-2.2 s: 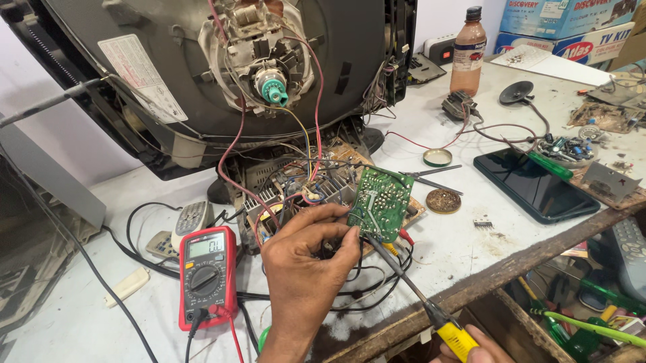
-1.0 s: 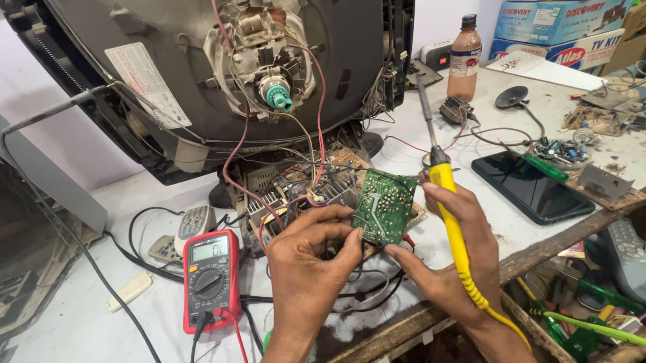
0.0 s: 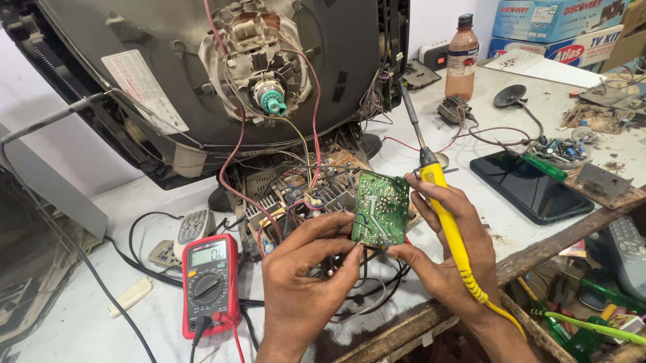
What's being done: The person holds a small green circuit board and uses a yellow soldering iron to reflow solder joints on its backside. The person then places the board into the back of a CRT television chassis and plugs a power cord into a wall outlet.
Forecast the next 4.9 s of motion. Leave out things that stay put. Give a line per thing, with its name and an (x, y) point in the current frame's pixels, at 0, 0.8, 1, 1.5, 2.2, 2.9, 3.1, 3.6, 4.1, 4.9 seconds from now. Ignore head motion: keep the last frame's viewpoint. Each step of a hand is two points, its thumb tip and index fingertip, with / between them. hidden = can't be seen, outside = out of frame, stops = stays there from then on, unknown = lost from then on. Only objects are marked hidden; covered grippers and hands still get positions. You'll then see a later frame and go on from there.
yellow soldering iron: (434, 182) (432, 181) (433, 182) (425, 185) (423, 188) (424, 187) (423, 187) (421, 187) (424, 188) (507, 299)
left hand: (357, 251)/(355, 239) (355, 247)/(351, 232) (355, 249)/(353, 232) (353, 247)/(351, 232) (353, 250)/(356, 238) (354, 252)/(357, 241) (355, 253)/(358, 241) (354, 255)/(356, 241) (358, 259)/(360, 245) (356, 266)/(359, 252)
right hand: (388, 253)/(424, 185) (389, 250)/(420, 186) (389, 249)/(419, 187) (386, 251)/(414, 191) (386, 255)/(412, 194) (388, 257)/(415, 193) (389, 257)/(414, 193) (388, 258)/(412, 193) (391, 265)/(417, 194) (543, 343)/(521, 286)

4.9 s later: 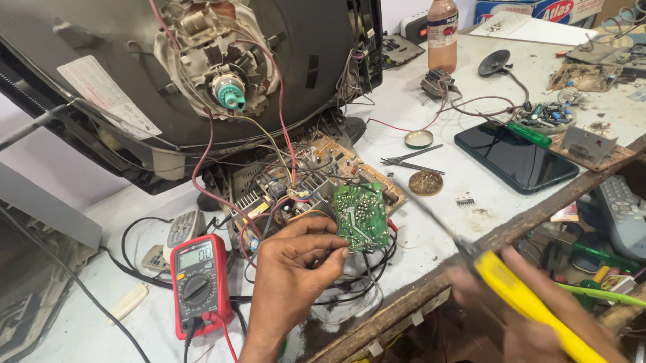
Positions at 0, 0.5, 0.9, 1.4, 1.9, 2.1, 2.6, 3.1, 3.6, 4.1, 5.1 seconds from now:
yellow soldering iron: (495, 272) (482, 315) (475, 307) (471, 304) (466, 306) (468, 311) (464, 315) (444, 325) (462, 340) stops
right hand: (531, 313)/(509, 257) (536, 320)/(486, 298) (530, 312)/(480, 286) (520, 309)/(474, 285) (513, 312)/(469, 287) (513, 319)/(478, 295) (506, 330)/(472, 302) (470, 338)/(445, 304) (474, 319)/(457, 337) (471, 316)/(455, 337) (474, 323)/(459, 343)

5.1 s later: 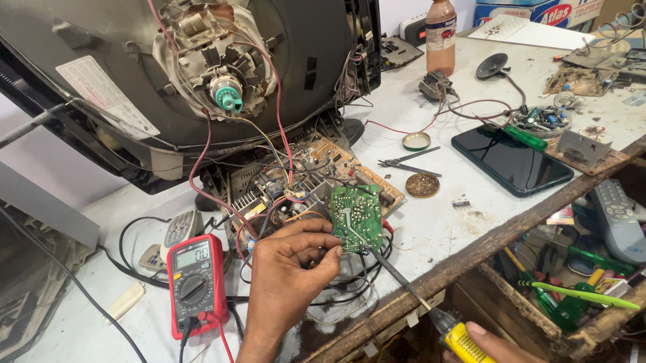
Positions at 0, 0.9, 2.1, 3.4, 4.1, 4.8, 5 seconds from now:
yellow soldering iron: (462, 343) (471, 343) (633, 282) hidden hidden hidden hidden
left hand: (336, 251)/(338, 239) (338, 245)/(338, 237) (328, 251)/(325, 231) (325, 224)/(313, 195) (289, 206)/(255, 169) (264, 173)/(226, 109) (271, 175)/(238, 115)
right hand: (471, 324)/(456, 344) (473, 325)/(461, 341) outside/(630, 242) unknown

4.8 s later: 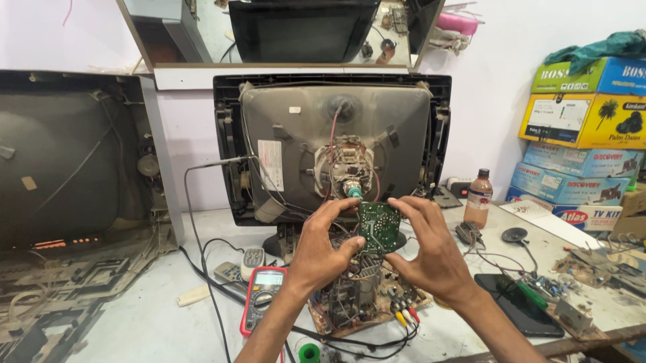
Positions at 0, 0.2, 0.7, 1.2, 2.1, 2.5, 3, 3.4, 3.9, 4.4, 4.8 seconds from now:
left hand: (361, 242)/(356, 202) (363, 245)/(359, 207) (351, 240)/(348, 228) (352, 237)/(347, 220) (342, 205)/(337, 199) (344, 220)/(339, 210) (349, 235)/(344, 223) (349, 225)/(340, 225) (345, 206)/(340, 222) (344, 201)/(336, 220) (344, 201)/(334, 221)
right hand: (388, 258)/(393, 199) (390, 259)/(393, 201) (381, 240)/(382, 225) (374, 238)/(386, 212) (369, 227)/(369, 174) (372, 229)/(372, 190) (371, 227)/(379, 215) (365, 229)/(379, 200) (369, 228)/(370, 179) (367, 230)/(367, 175) (366, 233)/(372, 175)

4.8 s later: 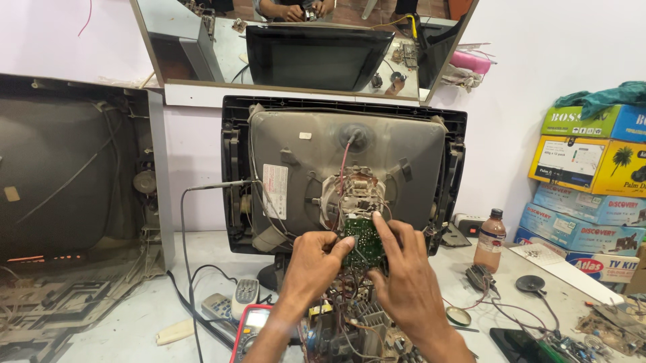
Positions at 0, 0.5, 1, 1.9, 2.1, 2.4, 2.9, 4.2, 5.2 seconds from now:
left hand: (351, 238)/(338, 258) (334, 222)/(329, 247) (312, 88)/(293, 90) (305, 89)/(288, 97) stops
right hand: (373, 276)/(383, 211) (347, 251)/(386, 230) (355, 256)/(393, 241) (361, 250)/(393, 233) (364, 250)/(395, 236) (362, 249)/(396, 235) (360, 249)/(389, 236) (363, 249)/(393, 236) (361, 255)/(394, 235)

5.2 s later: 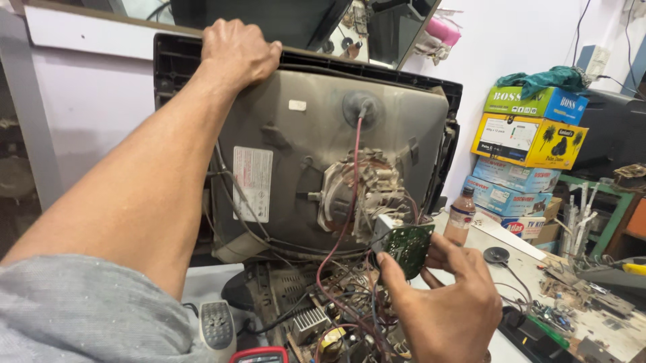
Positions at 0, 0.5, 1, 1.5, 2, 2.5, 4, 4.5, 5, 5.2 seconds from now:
right hand: (390, 263)/(430, 235) (543, 345)/(601, 333) outside outside outside outside outside outside outside outside

